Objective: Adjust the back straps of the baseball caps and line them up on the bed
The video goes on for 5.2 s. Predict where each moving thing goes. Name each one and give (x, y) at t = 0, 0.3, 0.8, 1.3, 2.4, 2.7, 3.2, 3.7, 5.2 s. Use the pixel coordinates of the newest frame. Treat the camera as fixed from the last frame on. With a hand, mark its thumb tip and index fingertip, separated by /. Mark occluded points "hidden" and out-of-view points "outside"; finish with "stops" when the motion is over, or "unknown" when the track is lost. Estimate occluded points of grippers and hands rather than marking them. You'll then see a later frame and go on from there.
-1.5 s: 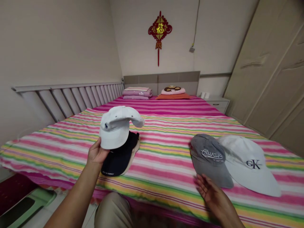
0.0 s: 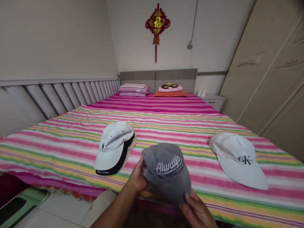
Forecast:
gray "Always" baseball cap: (167, 172) (164, 193) (170, 213) (169, 217) (168, 216) (166, 217) (161, 218) (162, 220) (163, 215)
left hand: (147, 156)/(155, 161) (147, 174)/(155, 163) (163, 190)/(165, 183) (166, 190)/(164, 185) (167, 187)/(166, 192) (167, 189)/(166, 193) (168, 189)/(163, 193) (166, 195)/(162, 196) (165, 182)/(160, 185)
right hand: (184, 192)/(180, 187) (184, 198)/(177, 194) (171, 184)/(169, 181) (173, 188)/(163, 181) (174, 184)/(173, 191) (173, 187)/(166, 186) (169, 192)/(165, 194) (168, 193)/(171, 198) (171, 183)/(166, 180)

